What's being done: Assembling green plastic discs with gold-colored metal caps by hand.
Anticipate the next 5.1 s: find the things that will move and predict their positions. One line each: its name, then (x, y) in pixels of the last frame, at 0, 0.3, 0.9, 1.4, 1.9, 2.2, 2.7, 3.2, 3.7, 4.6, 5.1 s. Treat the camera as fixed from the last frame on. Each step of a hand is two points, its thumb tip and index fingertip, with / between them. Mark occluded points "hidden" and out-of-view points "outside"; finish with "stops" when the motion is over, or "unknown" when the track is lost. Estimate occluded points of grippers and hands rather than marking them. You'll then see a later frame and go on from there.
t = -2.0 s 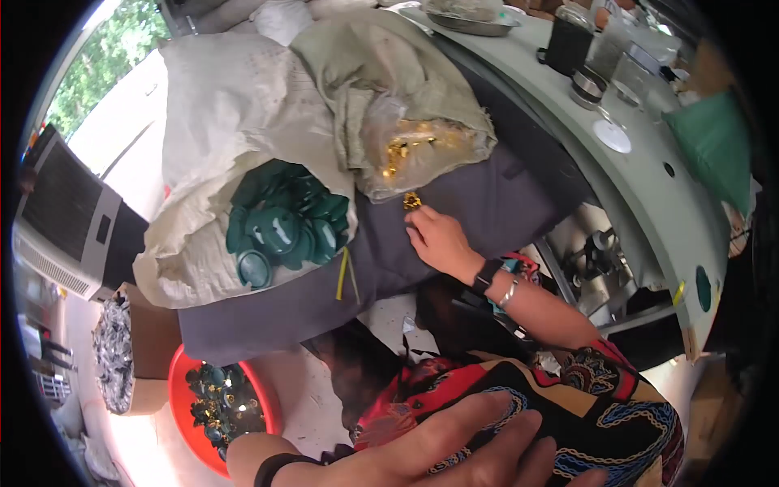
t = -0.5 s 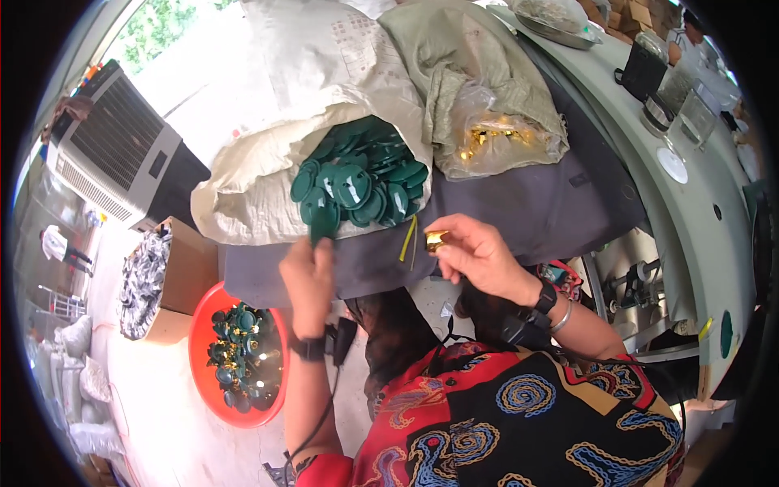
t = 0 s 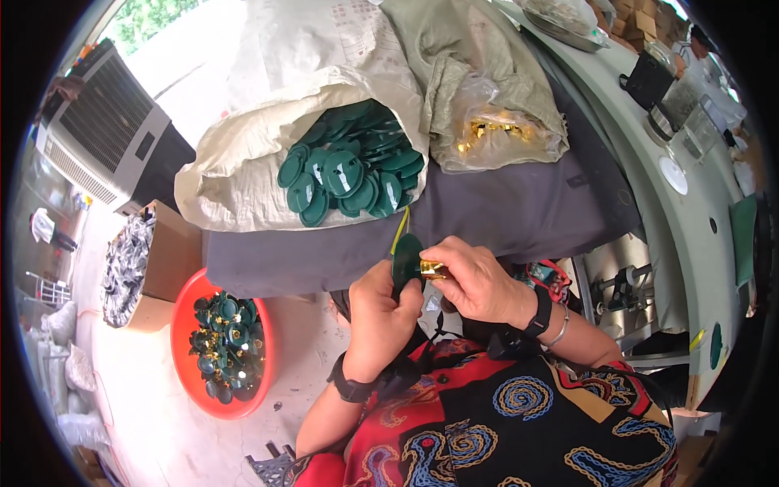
gold metal cap: (431, 269) (433, 268) (334, 255) hidden hidden hidden hidden hidden hidden hidden hidden
green plastic disc: (405, 264) (413, 267) (319, 251) hidden hidden hidden hidden hidden hidden hidden hidden
gold metal cap: hidden hidden hidden hidden (475, 195) (476, 204) (473, 206) (448, 248) (443, 258) (451, 256) (415, 259)
green plastic disc: hidden hidden hidden hidden hidden (302, 190) (304, 218) (415, 250) (419, 255) (433, 250) (395, 256)
left hand: (415, 280)/(413, 283) (420, 289)/(413, 288) (324, 272)/(327, 267) (229, 278)/(230, 272) (303, 197)/(286, 202) (304, 196)/(285, 201) (310, 225)/(310, 216) (424, 266)/(426, 253) (432, 274)/(432, 258) (441, 282)/(434, 268) (404, 273)/(399, 257)
right hand: (433, 283)/(428, 254) (431, 279)/(430, 258) (426, 215)/(426, 225) (468, 148)/(466, 143) (477, 200)/(470, 195) (479, 205)/(470, 194) (470, 211)/(468, 200) (453, 255)/(442, 237) (447, 271)/(446, 242) (445, 266)/(449, 248) (432, 251)/(423, 261)

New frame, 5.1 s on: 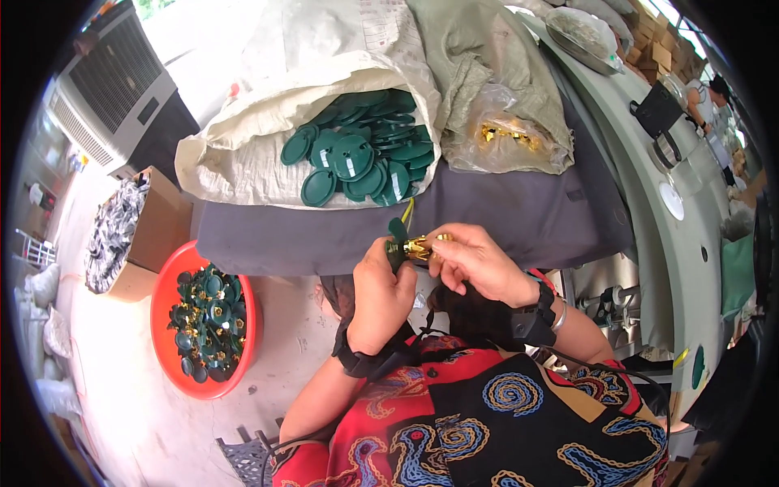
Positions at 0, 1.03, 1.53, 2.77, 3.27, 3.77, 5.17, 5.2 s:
gold metal cap: (443, 237) (460, 225) (490, 224) (445, 264) (401, 262) hidden hidden hidden
green plastic disc: (319, 187) (319, 187) (326, 181) (425, 260) (385, 252) hidden hidden hidden
left hand: (403, 261)/(401, 245) (194, 286)/(202, 283) (333, 195)/(320, 186) (431, 285)/(425, 280) (379, 278)/(381, 266) (172, 294)/(175, 292) (365, 253)/(374, 245) (379, 261)/(388, 252)
right hand: (436, 241)/(424, 252) (451, 236)/(451, 215) (485, 234)/(482, 217) (445, 279)/(450, 254) (416, 252)/(415, 267) (491, 137)/(484, 127) (431, 246)/(420, 227) (422, 255)/(409, 235)

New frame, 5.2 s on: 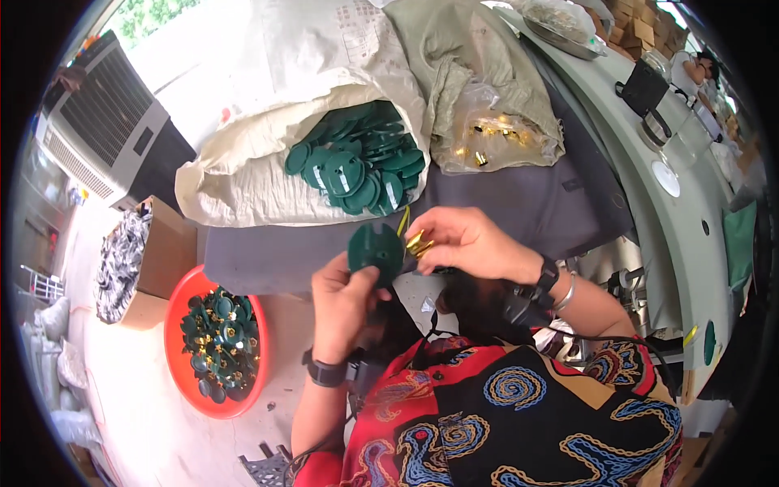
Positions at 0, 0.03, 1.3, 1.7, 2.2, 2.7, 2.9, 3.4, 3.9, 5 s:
gold metal cap: (417, 245) (413, 251) (189, 303) hidden hidden hidden hidden hidden hidden hidden
green plastic disc: (375, 253) (381, 256) (196, 314) hidden hidden hidden hidden hidden hidden hidden
gold metal cap: hidden hidden hidden hidden hidden (487, 183) (436, 227) (437, 254) (434, 252) hidden
green plastic disc: (298, 158) (298, 158) (298, 158) (298, 158) (303, 156) (307, 229) (375, 243) (412, 256) (419, 258) hidden
left hand: (366, 264)/(374, 255) (380, 271)/(388, 261) (196, 315)/(192, 316) (291, 186)/(288, 169) (305, 168)/(303, 168) (314, 238)/(321, 245) (372, 261)/(381, 264) (412, 271)/(422, 266) (423, 277)/(419, 281) (310, 181)/(305, 177)
right hand: (429, 251)/(416, 234) (421, 261)/(406, 243) (484, 166)/(486, 147) (489, 166)/(488, 165) (484, 166)/(484, 156) (487, 193)/(483, 181) (443, 234)/(436, 221) (441, 266)/(435, 243) (431, 263)/(428, 244) (466, 168)/(463, 161)

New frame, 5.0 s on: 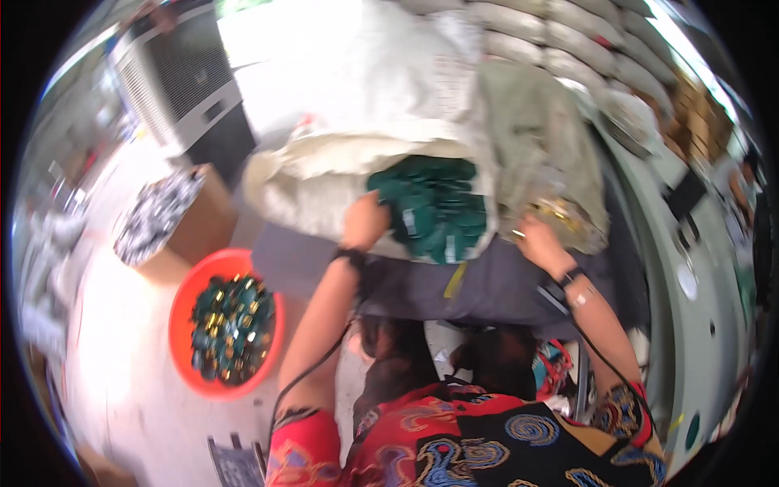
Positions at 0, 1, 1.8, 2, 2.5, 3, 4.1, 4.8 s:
gold metal cap: (519, 234) (506, 294) (354, 271) hidden hidden hidden hidden hidden
green plastic disc: hidden (480, 296) (345, 267) hidden hidden hidden hidden hidden
gold metal cap: hidden hidden hidden hidden hidden hidden (536, 281) (504, 292)
green plastic disc: hidden hidden hidden hidden hidden hidden (388, 193) (481, 284)
left hand: (384, 207)/(378, 201) (482, 302)/(489, 291) (340, 287)/(344, 276) (203, 289)/(200, 289) (240, 322)/(240, 316) (285, 293)/(287, 288) (411, 219)/(387, 211) (487, 299)/(489, 288)
right hand: (524, 240)/(522, 232) (506, 303)/(501, 283) (499, 262)/(495, 261) (549, 223)/(548, 216) (551, 193)/(559, 200) (534, 225)/(535, 210) (533, 290)/(536, 276) (500, 304)/(506, 283)

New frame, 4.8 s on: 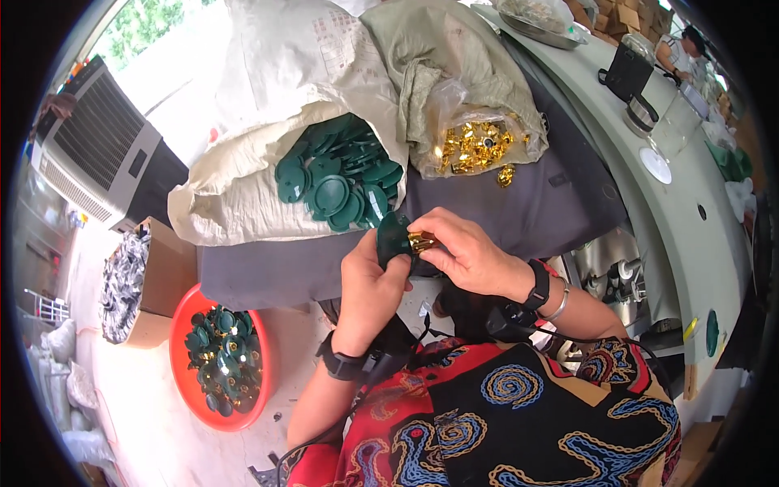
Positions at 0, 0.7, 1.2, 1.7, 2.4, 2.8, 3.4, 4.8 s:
gold metal cap: (421, 241) (396, 279) hidden hidden hidden hidden hidden hidden
gold metal cap: hidden hidden hidden (457, 172) (422, 248) (424, 257) (418, 272) hidden
green plastic disc: hidden hidden hidden (327, 193) (398, 257) (403, 259) (401, 272) hidden
gold metal cap: hidden hidden hidden hidden (469, 188) (469, 188) (469, 188) (472, 213)
green plastic disc: hidden hidden hidden hidden (341, 214) (341, 214) (341, 214) (317, 203)
left hand: (405, 255)/(405, 242) (373, 297)/(368, 283) (201, 299)/(199, 291) (332, 213)/(330, 201) (404, 262)/(402, 257) (409, 265)/(409, 265) (409, 289)/(408, 274) (332, 218)/(329, 218)
right hand: (423, 254)/(418, 231) (404, 273)/(398, 278) (468, 173)/(463, 158) (463, 182)/(456, 166) (426, 260)/(414, 237) (431, 271)/(421, 247) (420, 275)/(414, 271) (474, 224)/(471, 203)

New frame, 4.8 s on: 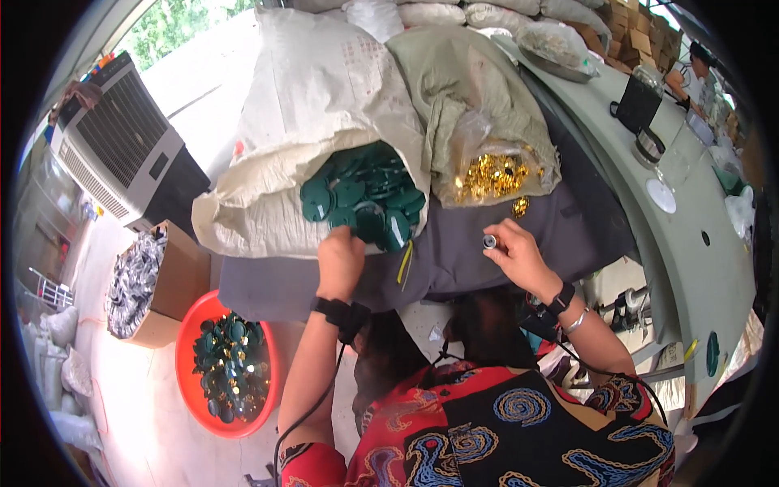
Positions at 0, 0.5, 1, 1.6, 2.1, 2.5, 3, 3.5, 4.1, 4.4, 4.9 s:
gold metal cap: (489, 241) (451, 264) (446, 284) (433, 295) (240, 304) hidden hidden hidden hidden hidden hidden
green plastic disc: (343, 223) (366, 238) (426, 279) (420, 295) (240, 316) hidden hidden hidden hidden hidden hidden
gold metal cap: (520, 207) (520, 207) (520, 207) (520, 207) (520, 207) (520, 207) (521, 208) (476, 247) (439, 284) (421, 295) (200, 357)
green plastic disc: hidden hidden hidden (368, 222) (368, 222) (368, 222) (367, 216) (396, 258) (424, 284) (413, 288) (206, 349)
left hand: (356, 239)/(352, 239) (362, 257)/(364, 257) (424, 299)/(427, 286) (423, 316)/(421, 310) (259, 324)/(250, 316) (282, 276)/(279, 265) (370, 235)/(361, 228) (389, 262)/(395, 263) (433, 300)/(434, 292) (412, 311)/(412, 295) (206, 346)/(195, 347)
right hand: (490, 252)/(488, 232) (449, 276)/(441, 254) (445, 294)/(441, 271) (437, 304)/(441, 298) (466, 267)/(456, 263) (489, 229)/(489, 218) (522, 218)/(521, 203) (477, 257)/(470, 238) (447, 295)/(441, 272) (422, 292)/(417, 301) (518, 211)/(523, 196)

